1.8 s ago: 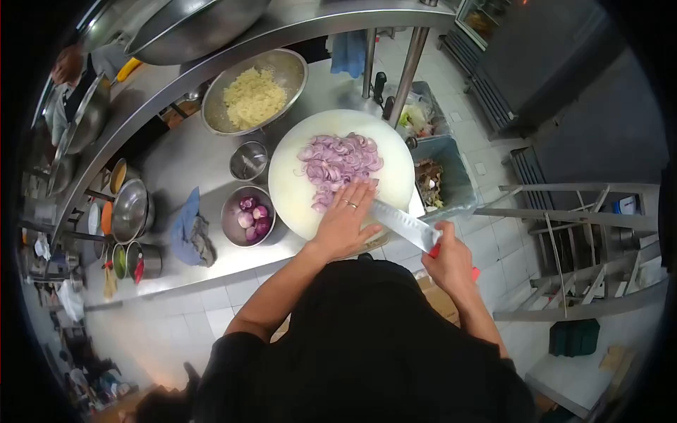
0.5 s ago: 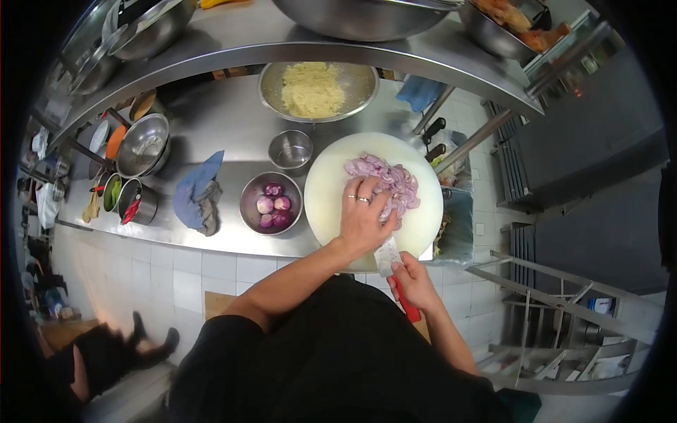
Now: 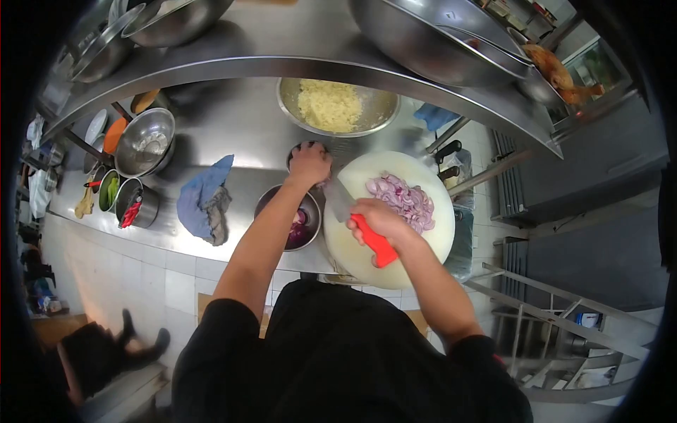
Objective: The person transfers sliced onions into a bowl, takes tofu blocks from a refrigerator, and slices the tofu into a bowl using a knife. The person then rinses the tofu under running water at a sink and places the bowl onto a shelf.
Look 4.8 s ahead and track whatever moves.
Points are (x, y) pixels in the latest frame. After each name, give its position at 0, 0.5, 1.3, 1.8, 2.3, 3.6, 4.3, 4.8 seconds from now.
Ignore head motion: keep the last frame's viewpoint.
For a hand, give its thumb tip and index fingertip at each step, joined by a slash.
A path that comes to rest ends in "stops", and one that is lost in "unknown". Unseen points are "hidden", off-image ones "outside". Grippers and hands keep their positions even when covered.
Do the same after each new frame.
red-handled chef's knife: (354, 217) (448, 246) (452, 272) (425, 284) (387, 249) (447, 232) (458, 240) (434, 259)
sliced red onions: (402, 201) (402, 201) (419, 223) (408, 214) (371, 187) (399, 209) (404, 224) (408, 232)
left hand: (328, 156)/(321, 151) (322, 149)/(314, 145) (416, 259)/(415, 203) (424, 237)/(423, 219) (377, 194)/(372, 176) (366, 179)/(356, 160) (400, 246)/(394, 187) (409, 251)/(405, 194)
right hand: (355, 217)/(355, 226) (456, 266)/(452, 267) (457, 285)/(451, 284) (425, 284)/(419, 285) (387, 251)/(380, 250) (456, 250)/(455, 246) (466, 265)/(467, 261) (441, 277)/(438, 279)

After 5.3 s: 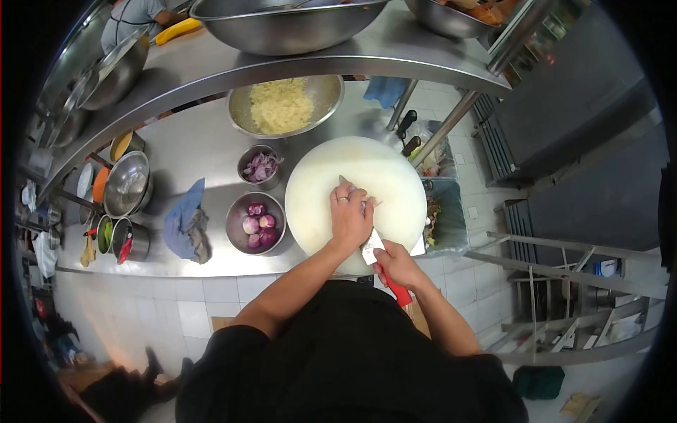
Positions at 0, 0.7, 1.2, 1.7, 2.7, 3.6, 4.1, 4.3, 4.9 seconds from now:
red-handled chef's knife: (374, 250) (328, 223) (404, 245) (410, 227) (369, 260) (353, 220) (339, 207) (375, 189) (372, 182)
sliced red onions: (358, 206) (257, 159) stops
left hand: (370, 202)/(364, 194) (264, 152)/(258, 154) (269, 147)/(254, 150) (328, 200)/(311, 176) (367, 252)/(355, 213) (236, 158)/(231, 149) (249, 162)/(240, 154) (237, 168)/(231, 171) (233, 233)/(232, 237)
right hand: (376, 251)/(373, 259) (325, 229)/(327, 238) (414, 266)/(414, 272) (424, 252)/(426, 248) (363, 273)/(365, 280) (342, 237)/(336, 234) (322, 221)/(321, 215) (366, 217)/(373, 195) (283, 166)/(288, 163)

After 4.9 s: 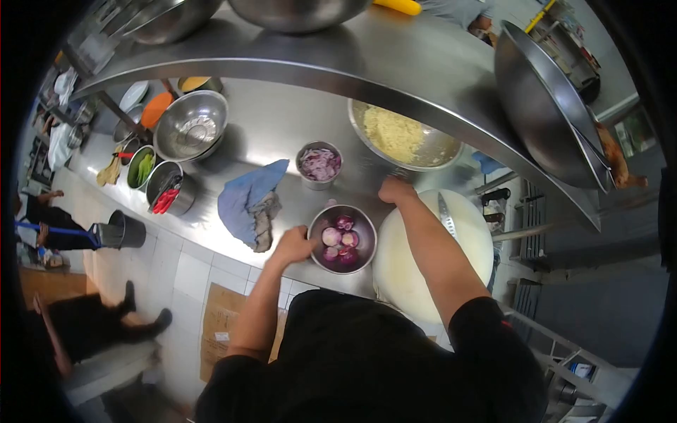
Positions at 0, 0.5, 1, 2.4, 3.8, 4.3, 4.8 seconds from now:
sliced red onions: (318, 163) (318, 163) (318, 163) (437, 28) hidden hidden hidden
small steel cup: (318, 165) (318, 165) (318, 165) (442, 93) hidden hidden hidden
steel bowl of peeled whole onions: (342, 239) (267, 275) (279, 269) (291, 347) (274, 292) (262, 240) (266, 241)
left hand: (313, 239)/(306, 240) (244, 291)/(249, 285) (254, 289)/(258, 283) (285, 373)/(276, 366) (260, 304)/(258, 308) (259, 246)/(254, 249) (273, 284)/(266, 282)
right hand: (384, 191)/(386, 188) (319, 221)/(321, 202) (325, 189)/(320, 189) (556, 106)/(521, 114) (348, 105)/(360, 68) (396, 81)/(438, 46) (372, 86)/(409, 53)

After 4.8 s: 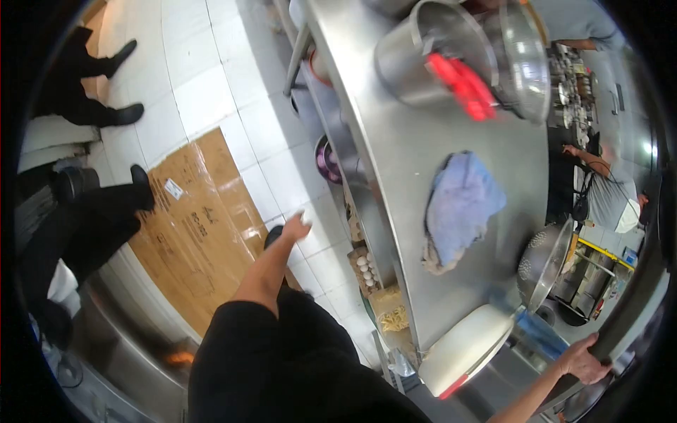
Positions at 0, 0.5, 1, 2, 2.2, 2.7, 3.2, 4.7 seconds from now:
steel tofu bowl: hidden hidden hidden (567, 407) (490, 419) outside outside (517, 326)
white tofu pieces: hidden hidden hidden (557, 395) (475, 397) outside (427, 407) hidden
left hand: (311, 223)/(300, 210) (238, 272)/(230, 261) unknown
right hand: (600, 329)/(611, 361) (606, 362)/(616, 377) (601, 359)/(610, 370) (537, 422)/(544, 383) outside/(462, 398) outside (417, 422)/outside (437, 227)/(436, 213)

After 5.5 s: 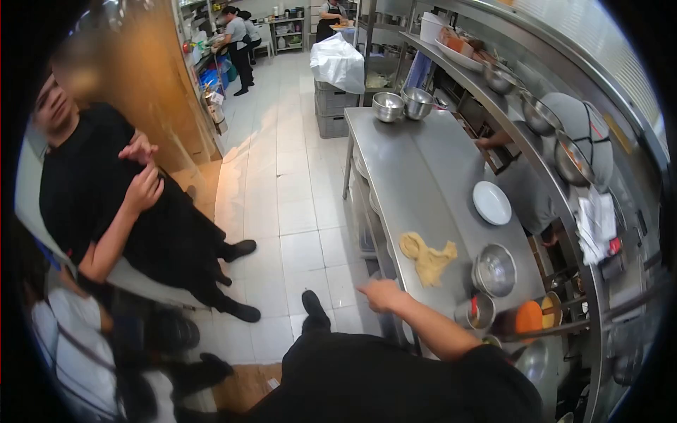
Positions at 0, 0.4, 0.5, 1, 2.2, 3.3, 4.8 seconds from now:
left hand: (280, 384)/(277, 386) (248, 254)/(245, 257) (258, 209)/(255, 214) (249, 199)/(245, 202) (252, 104)/(246, 109) (255, 59)/(254, 61) (296, 20)/(296, 21)
right hand: (370, 302)/(361, 289) (373, 277)/(372, 276) (365, 251)/(364, 250) (334, 133)/(332, 134) (294, 75)/(297, 78) (292, 61)/(291, 64) (293, 21)/(293, 24)

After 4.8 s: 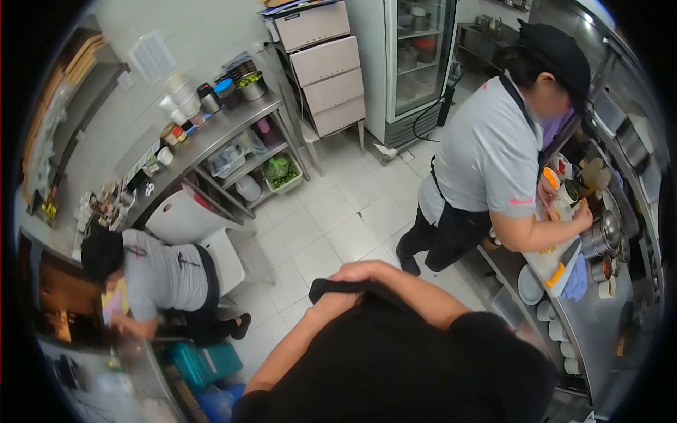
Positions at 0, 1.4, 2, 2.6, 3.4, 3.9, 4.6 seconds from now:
glass refrigerator door: (420, 55) (420, 55) (420, 55) outside (421, 35) (375, 91) outside
left hand: (362, 297)/(365, 294) (401, 89)/(407, 90) (429, 82)/(428, 83) (448, 65)/(442, 66) (487, 85)/(483, 91) (469, 128)/(470, 135) (412, 13)/(406, 4)
right hand: (330, 281)/(336, 290) (419, 146)/(421, 154) (458, 47)/(457, 49) (458, 18)/(450, 18) (487, 40)/(485, 41) (454, 26)/(449, 26) (410, 11)/(408, 9)

